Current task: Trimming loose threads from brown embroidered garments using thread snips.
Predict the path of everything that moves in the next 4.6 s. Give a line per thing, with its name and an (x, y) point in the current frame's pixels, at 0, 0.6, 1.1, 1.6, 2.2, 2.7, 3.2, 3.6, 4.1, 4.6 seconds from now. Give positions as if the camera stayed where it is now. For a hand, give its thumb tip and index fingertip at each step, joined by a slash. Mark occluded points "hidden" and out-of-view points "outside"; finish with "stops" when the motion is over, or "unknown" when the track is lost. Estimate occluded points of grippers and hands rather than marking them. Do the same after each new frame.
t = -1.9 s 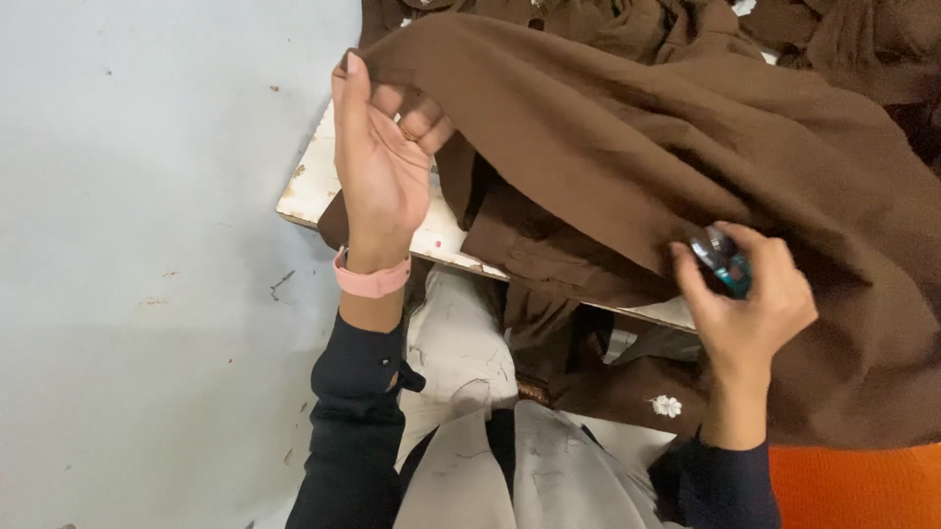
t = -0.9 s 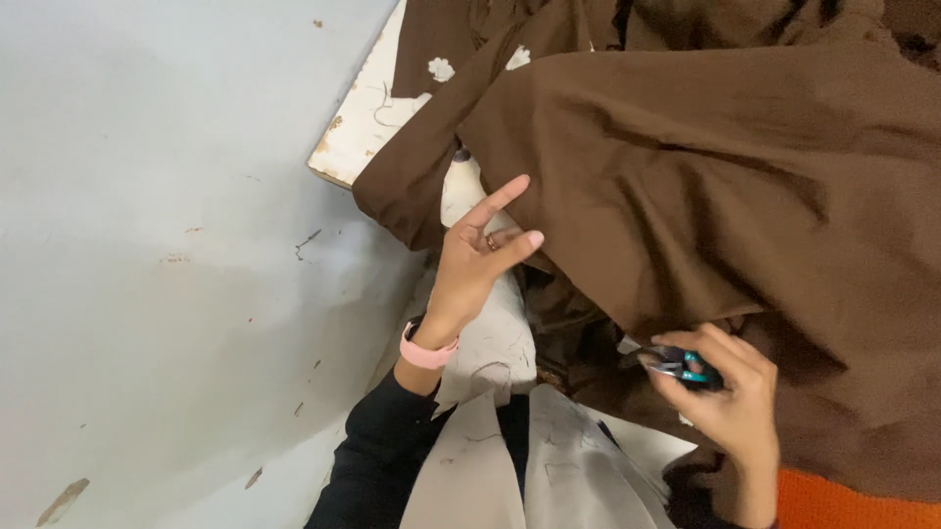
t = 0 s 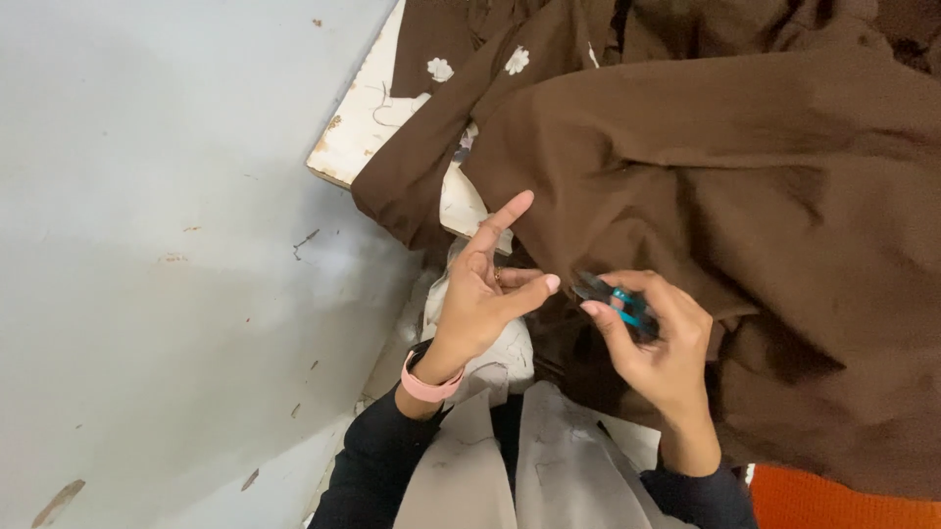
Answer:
brown embroidered garment: (720, 220) (748, 219) (756, 204) (768, 218) (822, 246) (819, 244) (805, 236) (790, 215) (743, 211) (755, 220)
teal and black thread snips: (617, 303) (611, 297) (704, 233) (725, 315) (815, 364) (688, 377) (665, 321) (779, 253) (764, 230) (650, 261)
left hand: (554, 278)/(524, 192) (563, 277)/(530, 186) (486, 170)/(461, 170) (627, 295)/(625, 255) (615, 269)/(607, 161) (606, 290)/(600, 184) (620, 282)/(605, 186) (625, 107)/(600, 5) (566, 207)/(544, 188) (581, 220)/(550, 179)
right hand: (588, 300)/(604, 284) (587, 286)/(597, 283) (671, 229)/(705, 213) (674, 292)/(724, 284) (790, 316)/(782, 322) (636, 328)/(632, 334) (644, 307)/(662, 302) (722, 243)/(812, 224) (714, 225)/(784, 211) (620, 259)/(647, 239)

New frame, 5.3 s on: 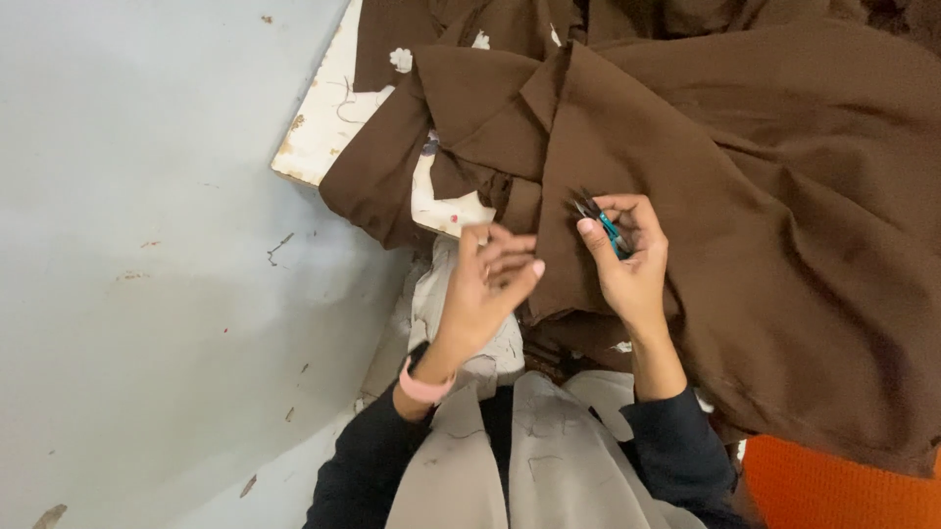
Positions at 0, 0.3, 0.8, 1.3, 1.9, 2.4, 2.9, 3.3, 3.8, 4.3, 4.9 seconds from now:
brown embroidered garment: (713, 198) (714, 203) (714, 205) (712, 205) (721, 211) (724, 214) (752, 227) (763, 218) stops
teal and black thread snips: (604, 225) (612, 225) (641, 357) (652, 344) (623, 347) (630, 364) (662, 336) (715, 345) (698, 345) (699, 343) (657, 326)
left hand: (539, 269)/(510, 234) (549, 317)/(552, 313) (572, 339)/(576, 279) (580, 345)/(584, 266) (581, 357)/(594, 275) (584, 361)/(595, 274) (629, 346)/(625, 315) (636, 316)/(627, 314) (640, 320)/(632, 316) (639, 321)/(634, 320) (632, 319)/(624, 314)
right hand: (586, 215)/(599, 204) (599, 218)/(611, 202) (594, 343)/(602, 324) (625, 349)/(641, 327) (603, 346)/(608, 338) (619, 366)/(629, 340) (631, 329)/(627, 332) (675, 333)/(710, 340) (670, 330)/(697, 351) (660, 335)/(685, 347) (651, 325)/(691, 337)

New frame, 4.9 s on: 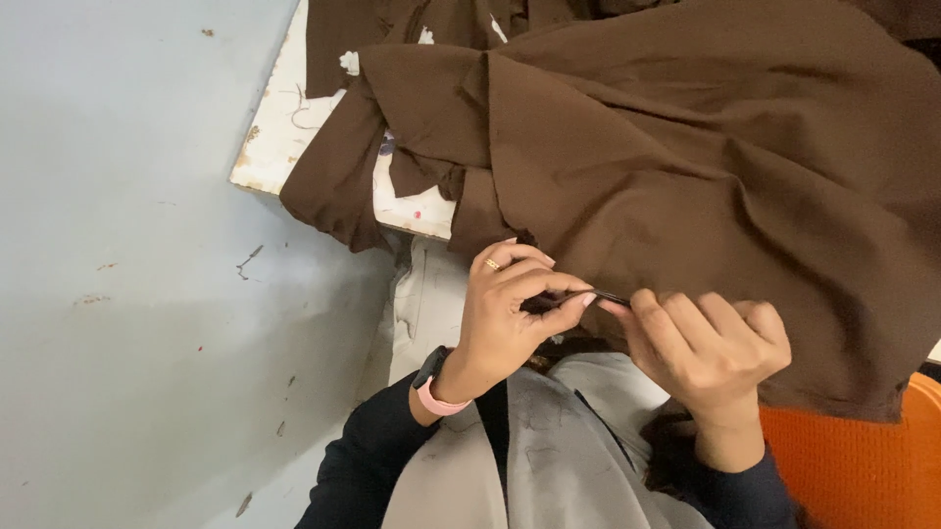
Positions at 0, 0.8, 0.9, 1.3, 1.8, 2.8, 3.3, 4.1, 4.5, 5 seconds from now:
brown embroidered garment: (698, 184) (834, 104) (792, 128) (703, 168) (669, 166) (664, 175) (679, 172) (694, 187) stops
teal and black thread snips: (615, 298) (740, 249) (757, 243) (825, 217) (591, 253) (523, 219) (735, 212) (636, 348) (659, 315) (641, 322)
left hand: (591, 294)/(582, 291) outside outside (480, 162)/(458, 129) (494, 220)/(448, 178) (474, 215)/(430, 180) (579, 298)/(544, 264) (576, 307)/(560, 271) (564, 294)/(555, 262) (570, 292)/(553, 243)

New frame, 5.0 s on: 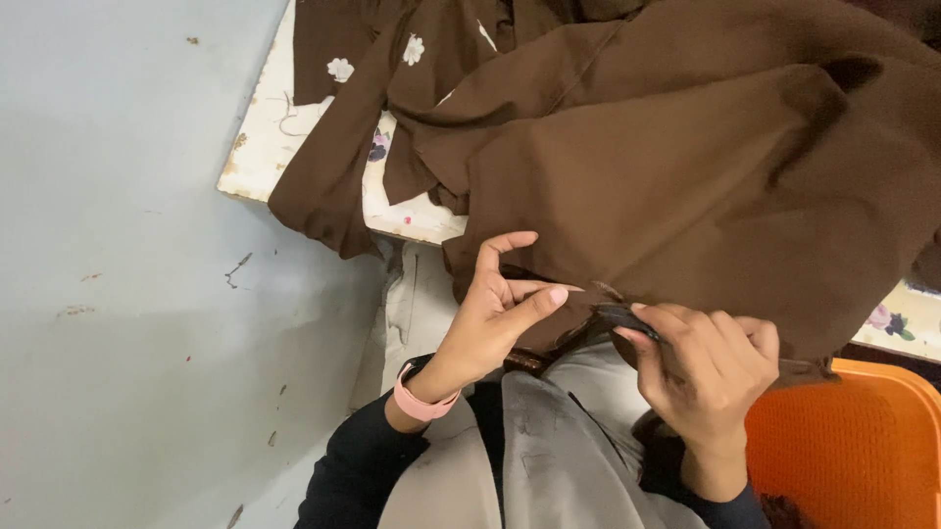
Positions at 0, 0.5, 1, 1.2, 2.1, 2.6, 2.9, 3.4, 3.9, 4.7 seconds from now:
teal and black thread snips: (629, 320) (616, 315) (677, 319) (656, 317) (618, 317) (608, 320) (628, 338) (664, 293) (561, 289) (592, 290)
left hand: (559, 292)/(541, 244) (567, 296)/(548, 240) (575, 325)/(514, 326) (549, 288)/(489, 297) (556, 295)/(502, 301) (552, 297)/(497, 301) (570, 314)/(507, 312) (525, 280)/(488, 248) (542, 289)/(482, 248) (536, 280)/(515, 229)
right hand: (630, 318)/(641, 310) (620, 321)/(639, 309) (633, 304)/(641, 306) (633, 317)/(655, 291) (628, 313)/(632, 307) (616, 315)/(621, 308) (607, 321)/(611, 304) (619, 292)/(662, 272) (574, 298)/(586, 284) (606, 285)/(607, 280)

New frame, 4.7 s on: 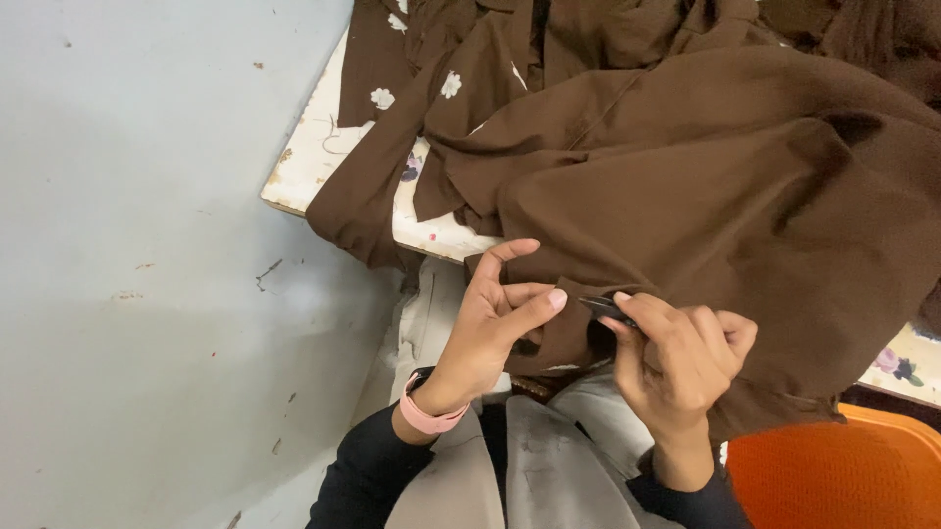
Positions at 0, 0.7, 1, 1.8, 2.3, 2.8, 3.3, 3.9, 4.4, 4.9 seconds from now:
brown embroidered garment: (706, 213) (704, 217) (703, 211) (715, 208) (724, 215) (736, 217) (732, 198) (717, 196) stops
teal and black thread snips: (607, 309) (607, 314) (605, 308) outside outside (831, 197) (645, 275) (626, 283) (627, 286) (660, 289)
left hand: (554, 296)/(537, 249) (544, 297)/(533, 260) (544, 298)/(531, 263) (533, 309)/(531, 294) (581, 299)/(575, 264) (609, 277)/(612, 229) (603, 277)/(620, 248) (598, 280)/(612, 243) stops
right hand: (621, 304)/(622, 299) (606, 312)/(617, 294) (607, 307)/(614, 295) (922, 59)/(922, 46) outside (780, 194)/(831, 164) (662, 264)/(655, 252) (662, 268)/(645, 265) (674, 272)/(646, 272) (654, 276)/(631, 258)

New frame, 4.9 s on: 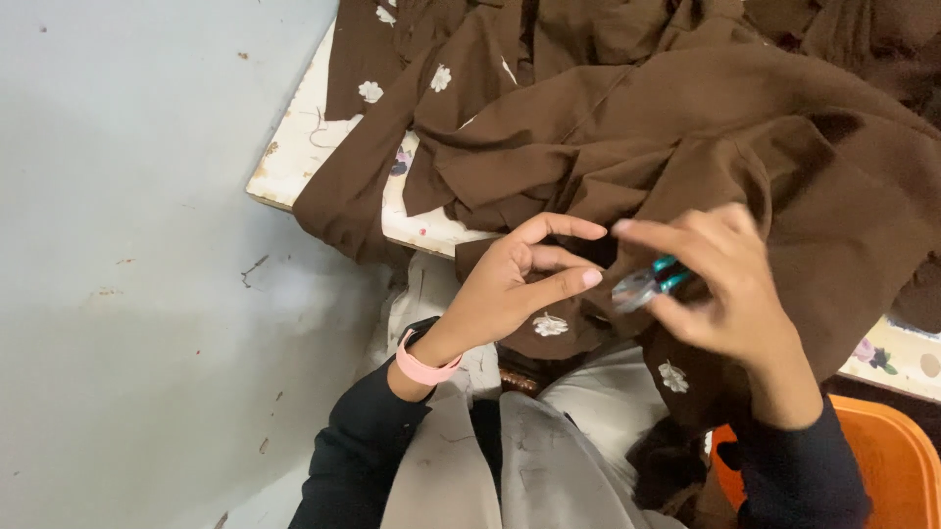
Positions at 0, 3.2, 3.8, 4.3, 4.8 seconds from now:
brown embroidered garment: (706, 191) hidden hidden (845, 67) (845, 67)
teal and black thread snips: (650, 282) hidden hidden (905, 79) (761, 271)
brown embroidered garment: hidden (620, 130) (620, 130) (620, 130) (595, 153)

